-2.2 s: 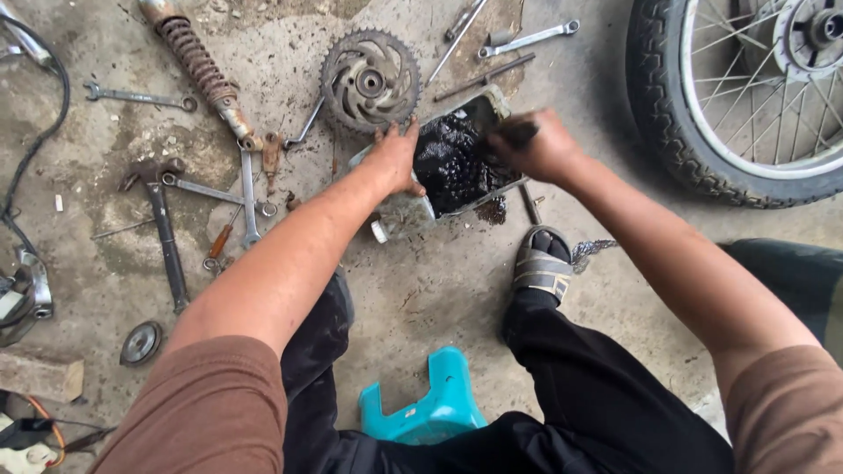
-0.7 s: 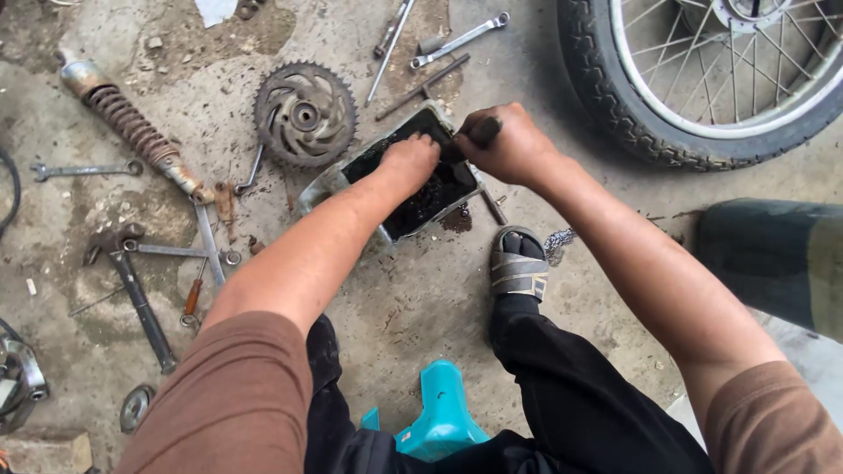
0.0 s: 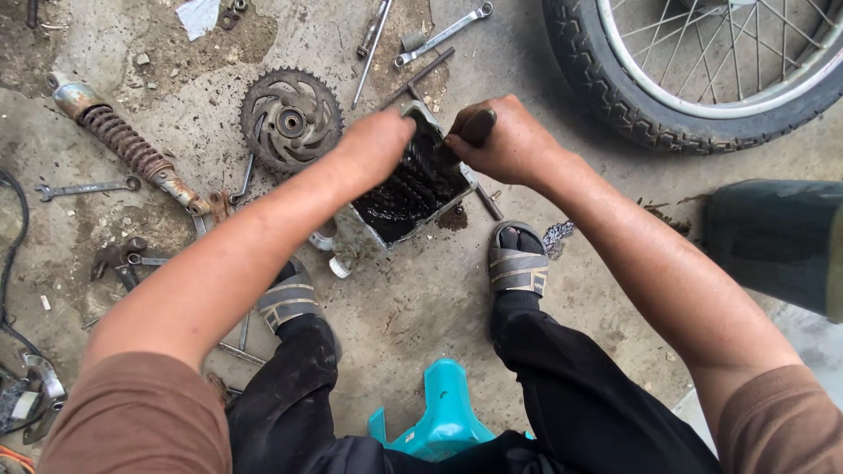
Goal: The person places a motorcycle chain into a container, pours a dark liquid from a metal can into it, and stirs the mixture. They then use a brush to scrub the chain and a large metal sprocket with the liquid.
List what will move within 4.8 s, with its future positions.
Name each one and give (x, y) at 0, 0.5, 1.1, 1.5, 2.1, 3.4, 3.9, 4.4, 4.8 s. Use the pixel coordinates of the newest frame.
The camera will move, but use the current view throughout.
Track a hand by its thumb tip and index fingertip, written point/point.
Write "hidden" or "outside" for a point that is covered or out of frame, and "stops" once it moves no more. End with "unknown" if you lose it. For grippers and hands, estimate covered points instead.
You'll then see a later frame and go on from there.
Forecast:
cut-open plastic jug container: (399, 184) (399, 184) (399, 184) (399, 184) (391, 194) (378, 207) (376, 200) stops
dark-handled brush: (472, 132) (461, 141) (462, 139) (465, 144) (460, 141) (429, 197) (405, 195) (393, 184) (392, 170)
oily black motorcycle chain: (416, 169) (416, 170) (414, 181) (400, 153) (411, 188) (377, 216) (282, 218) stops
left hand: (396, 143)/(402, 147) (410, 147)/(416, 138) (425, 152)/(425, 148) (418, 195)/(421, 155) (408, 198)/(412, 161) (390, 166)/(393, 171) (359, 202)/(364, 202) (339, 192)/(343, 184) (332, 174)/(348, 163)
right hand: (452, 143)/(453, 140) (446, 154)/(446, 151) (446, 158)/(446, 156) (449, 157)/(448, 154) (438, 163)/(436, 159) (417, 206)/(414, 201) (392, 204)/(394, 200) (375, 195)/(378, 195) (375, 182)/(377, 183)

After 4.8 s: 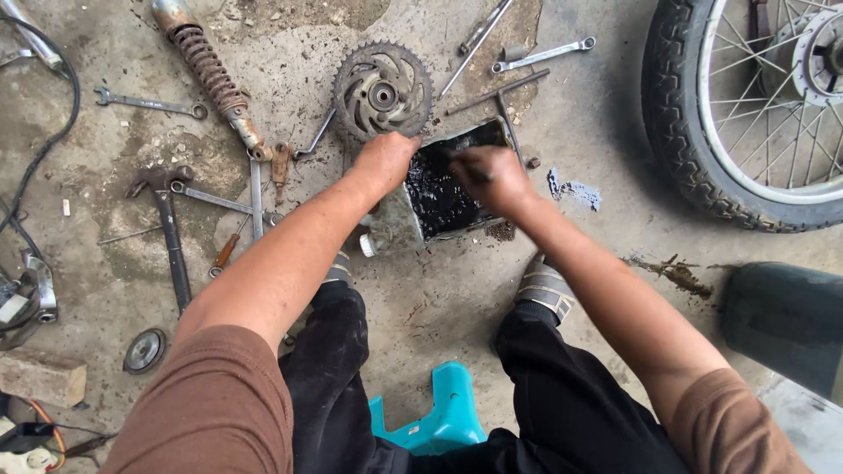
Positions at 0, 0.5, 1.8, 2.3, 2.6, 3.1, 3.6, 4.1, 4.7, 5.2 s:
dark-handled brush: (472, 169) (436, 200) (483, 169) (449, 212) (458, 200) (505, 176) (490, 180) (456, 216) (453, 231) (481, 201)
right hand: (451, 175)/(452, 176) (438, 209)/(430, 201) (470, 178)/(468, 172) (443, 216)/(440, 212) (456, 203)/(453, 197) (486, 188)/(486, 186) (470, 188)/(470, 185) (445, 221)/(444, 216) (453, 233)/(446, 228) (473, 219)/(466, 209)

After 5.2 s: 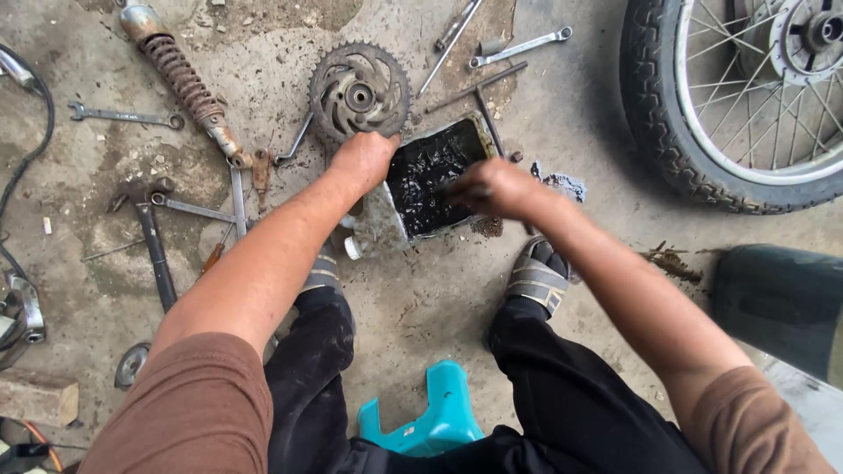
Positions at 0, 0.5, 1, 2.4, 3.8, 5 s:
dark-handled brush: (464, 194) (453, 205) (448, 205) (432, 175) (435, 169) (460, 165)
right hand: (457, 212)/(450, 202) (450, 220)/(442, 212) (445, 214)/(435, 207) (416, 180)/(417, 177) (424, 185)/(427, 181) (447, 180)/(445, 175)

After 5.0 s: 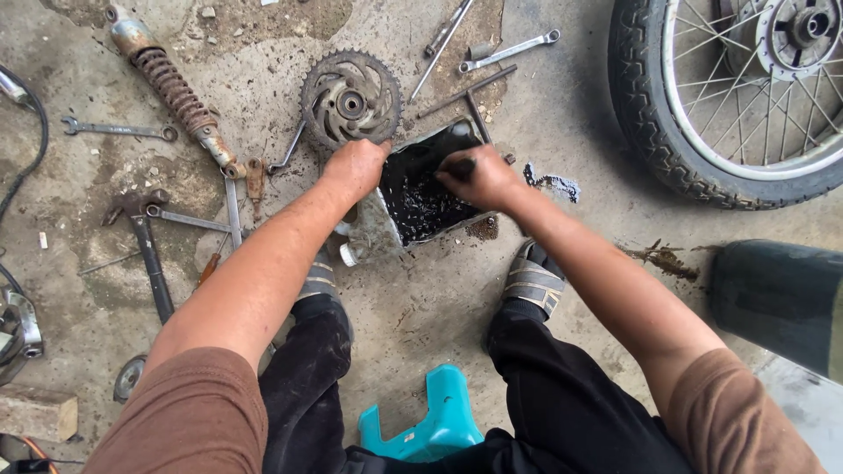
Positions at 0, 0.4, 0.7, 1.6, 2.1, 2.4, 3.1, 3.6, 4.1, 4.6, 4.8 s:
dark-handled brush: (453, 169) (453, 162) (459, 170) (424, 196) (433, 198) (423, 209) (430, 191) (430, 201) (453, 166) (441, 184) (451, 169)
right hand: (440, 184)/(439, 178) (440, 172)/(438, 167) (452, 176)/(456, 176) (407, 213)/(408, 208) (422, 212)/(421, 204) (409, 221)/(405, 216) (413, 203)/(412, 198) (412, 216)/(410, 209) (429, 184)/(428, 180) (413, 204)/(413, 198) (427, 185)/(428, 180)

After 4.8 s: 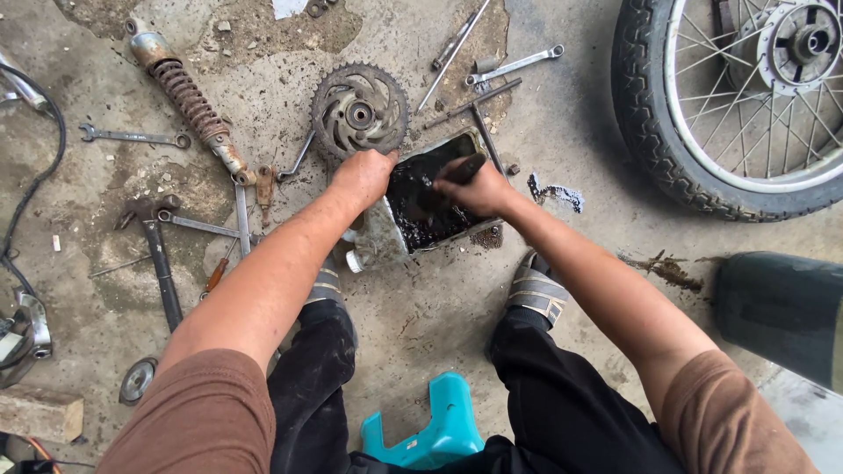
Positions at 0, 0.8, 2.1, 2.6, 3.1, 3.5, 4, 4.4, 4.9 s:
cut-open plastic jug container: (421, 199) (418, 200) (418, 198) (417, 198) (417, 196) (438, 183) stops
dark-handled brush: (453, 178) (468, 173) (477, 180) (466, 178) (473, 179) (463, 178) (471, 173) (479, 168) (466, 184)
large metal sprocket: (360, 113) (360, 113) (360, 113) (360, 113) (360, 113) (358, 110) (366, 114) (380, 107) (384, 144)
left hand: (380, 171)/(394, 155) (378, 169)/(392, 155) (377, 171)/(391, 155) (376, 170)/(390, 154) (380, 172)/(391, 154) (373, 135)/(355, 107) (355, 113)/(330, 104) (373, 92)/(359, 77) (362, 136)/(343, 131)
right hand: (430, 193)/(431, 188) (450, 183)/(451, 175) (459, 198)/(459, 193) (454, 184)/(453, 179) (461, 194)/(462, 188) (452, 184)/(454, 176) (456, 181)/(454, 175) (459, 172)/(458, 165) (452, 187)/(448, 180)

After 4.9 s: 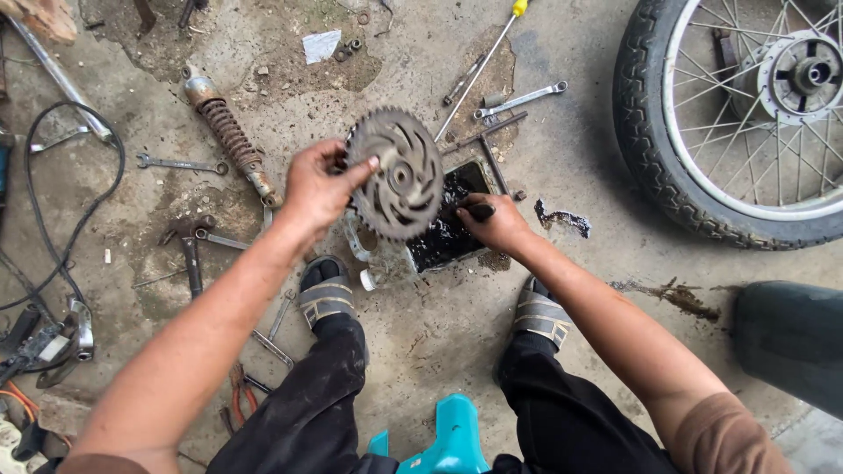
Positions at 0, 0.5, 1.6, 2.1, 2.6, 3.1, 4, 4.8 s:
dark-handled brush: (474, 209) (480, 213) (473, 224) (478, 195) (481, 193) (469, 219) (487, 219) (468, 220)
large metal sprocket: (395, 172) (425, 225) stops
left hand: (374, 165)/(358, 161) (397, 205)/(385, 206) stops
right hand: (461, 212)/(458, 206) (476, 212)/(470, 203) (462, 221)/(460, 218) (475, 188)/(473, 191) (473, 191)/(472, 193) (463, 210)/(467, 220) (466, 214)/(469, 219) (466, 215)/(471, 213)

